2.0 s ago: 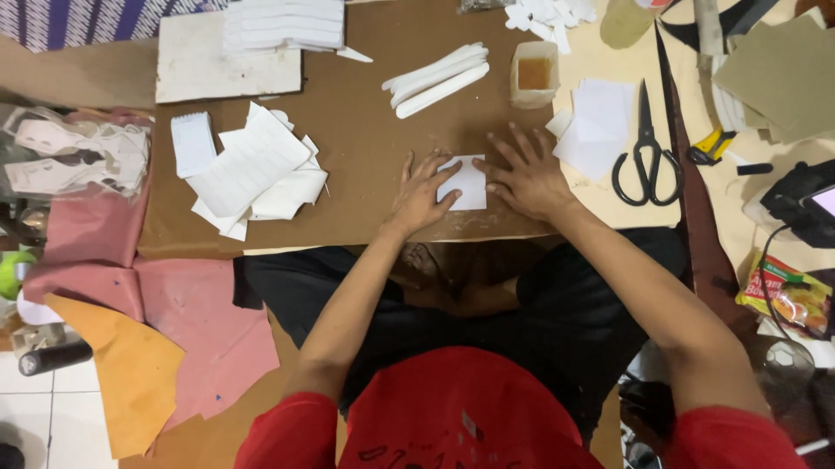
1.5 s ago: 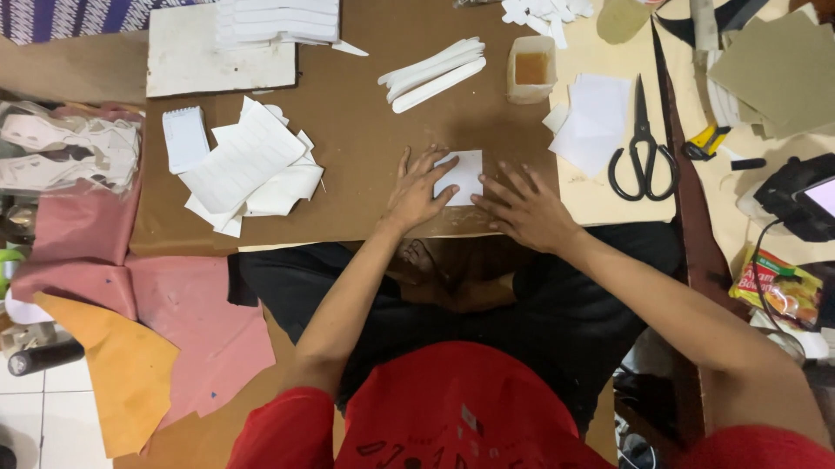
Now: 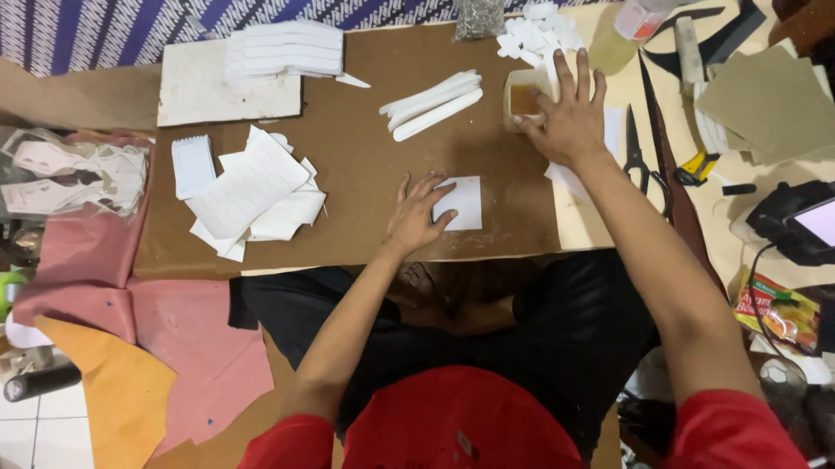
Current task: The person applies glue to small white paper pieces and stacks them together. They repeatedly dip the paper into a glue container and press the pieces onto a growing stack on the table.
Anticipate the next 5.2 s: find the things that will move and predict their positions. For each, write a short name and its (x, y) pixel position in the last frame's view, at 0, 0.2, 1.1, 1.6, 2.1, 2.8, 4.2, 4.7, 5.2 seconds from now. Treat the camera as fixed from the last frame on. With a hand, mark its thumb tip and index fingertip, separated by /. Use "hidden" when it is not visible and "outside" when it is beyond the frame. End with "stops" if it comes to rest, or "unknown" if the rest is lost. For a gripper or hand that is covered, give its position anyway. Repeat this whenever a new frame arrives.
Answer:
right hand: (518, 117)/(538, 89) (517, 101)/(532, 84) (494, 175)/(491, 155) (483, 201)/(478, 179) (483, 209)/(467, 190) (487, 227)/(468, 208) (486, 243)/(468, 218) (482, 210)/(469, 188) (495, 177)/(501, 159)

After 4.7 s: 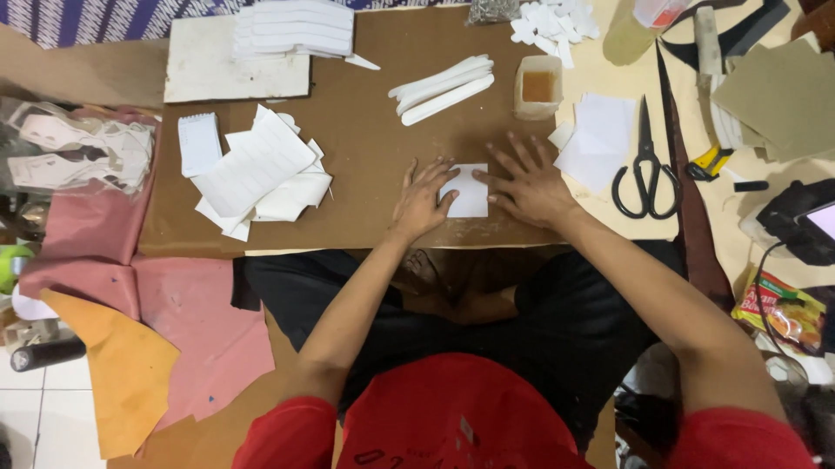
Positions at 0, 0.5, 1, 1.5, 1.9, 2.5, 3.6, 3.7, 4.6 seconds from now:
left hand: (457, 192)/(460, 170) (454, 193)/(459, 175) (410, 182)/(420, 163) (416, 180)/(421, 159) (415, 169)/(423, 162) stops
right hand: (489, 200)/(477, 177) (503, 166)/(510, 149) (522, 86)/(533, 75) (556, 88)/(562, 94) (479, 174)/(484, 168) (447, 202)/(474, 174) (465, 197)/(472, 170) (457, 201)/(461, 174) (450, 199)/(447, 172)

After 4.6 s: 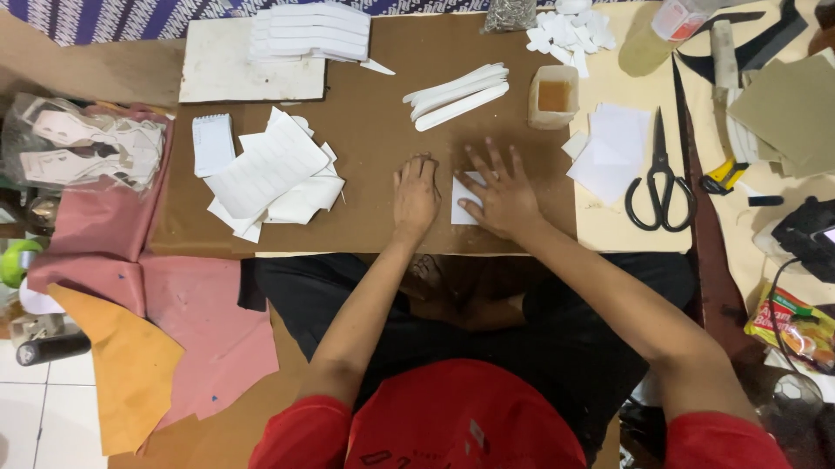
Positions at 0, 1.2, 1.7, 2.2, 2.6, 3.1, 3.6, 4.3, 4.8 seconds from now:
right hand: (460, 204)/(458, 176) (458, 228)/(450, 196) (479, 202)/(482, 173) (495, 218)/(499, 206) (540, 97)/(559, 79) (559, 119)/(561, 114) (471, 231)/(471, 200) (465, 240)/(462, 207) (465, 225)/(463, 195)

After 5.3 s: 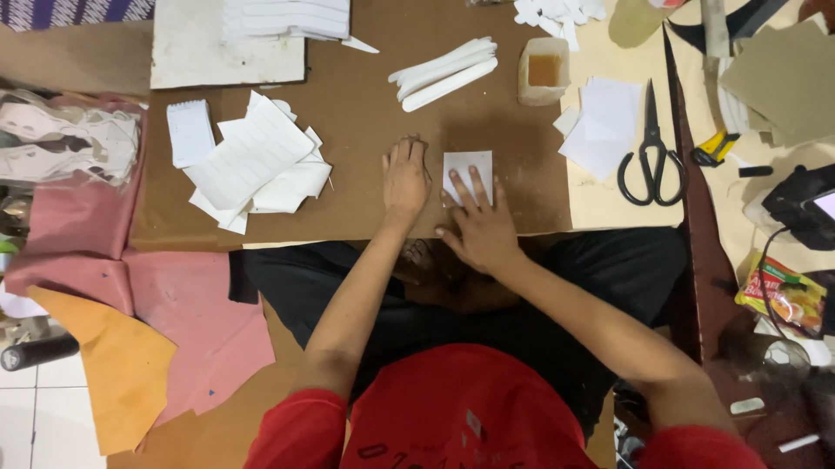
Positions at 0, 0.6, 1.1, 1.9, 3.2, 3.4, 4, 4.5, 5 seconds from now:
left hand: (418, 159)/(425, 153) (419, 159)/(426, 152) (418, 159)/(426, 151) (418, 161)/(425, 151) (418, 159)/(426, 151) (417, 157)/(425, 150) (418, 158)/(426, 149) (403, 153)/(415, 143) (431, 100)/(427, 89)
right hand: (436, 233)/(442, 195) (460, 234)/(466, 200) (449, 218)/(451, 188) (469, 229)/(490, 196) (459, 179)/(460, 157) (475, 176)/(480, 153) (465, 229)/(477, 200) (502, 206)/(506, 196) (526, 187)/(535, 157)

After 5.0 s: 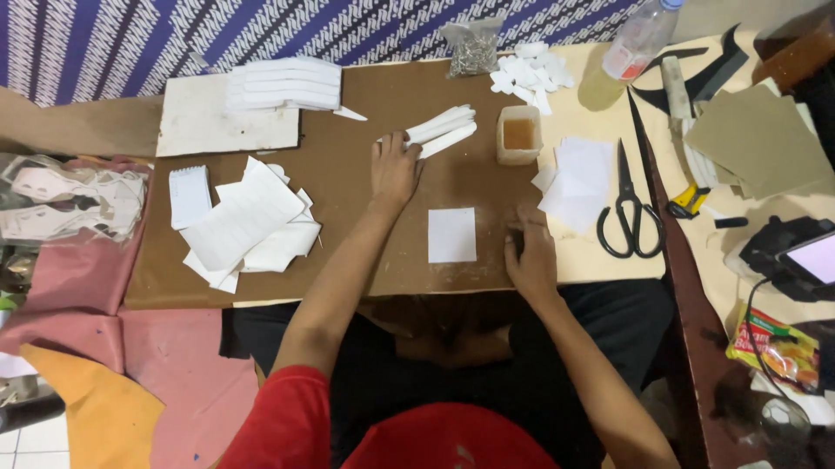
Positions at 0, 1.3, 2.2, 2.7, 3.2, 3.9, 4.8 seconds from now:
white paper strip: hidden hidden hidden (434, 158) (462, 200) (468, 198) (469, 208)
left hand: (421, 163)/(417, 153) (424, 148)/(421, 146) (421, 149)/(415, 149) (418, 149)/(416, 149) (445, 201)/(443, 184) (431, 203)/(424, 202) (425, 209)/(420, 213)
right hand: (510, 239)/(516, 211) (504, 241)/(514, 211) (504, 234)/(518, 202) (507, 229)/(527, 191) (461, 212)/(476, 155) (467, 198)/(476, 162) (461, 207)/(474, 174)

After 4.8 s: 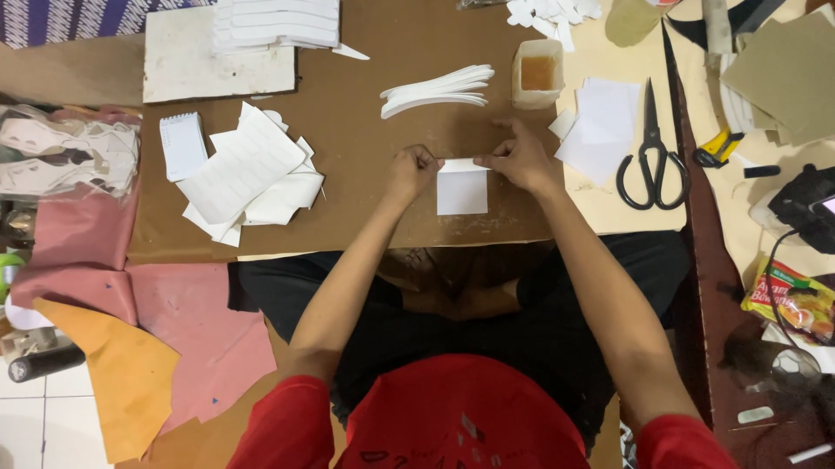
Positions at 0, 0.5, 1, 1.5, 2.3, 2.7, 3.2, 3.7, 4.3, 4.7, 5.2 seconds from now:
white paper strip: hidden hidden hidden hidden hidden hidden hidden hidden hidden (434, 102) (477, 153)
left hand: (439, 165)/(432, 169) (424, 164)/(421, 165) (432, 166)/(421, 167) (434, 169)/(421, 168) (437, 171)/(421, 168) (435, 172)/(421, 169) (431, 170)/(422, 167) (432, 169)/(420, 169) (394, 118)/(385, 111) (393, 102)/(387, 105) (440, 142)/(446, 133)
right hand: (479, 165)/(495, 125) (483, 166)/(496, 126) (478, 168)/(493, 125) (476, 166)/(490, 127) (489, 165)/(504, 124) (489, 165)/(505, 119) (448, 167)/(487, 108) (483, 166)/(520, 117) (520, 156)/(543, 125) (519, 154)/(541, 121) (475, 152)/(489, 84)

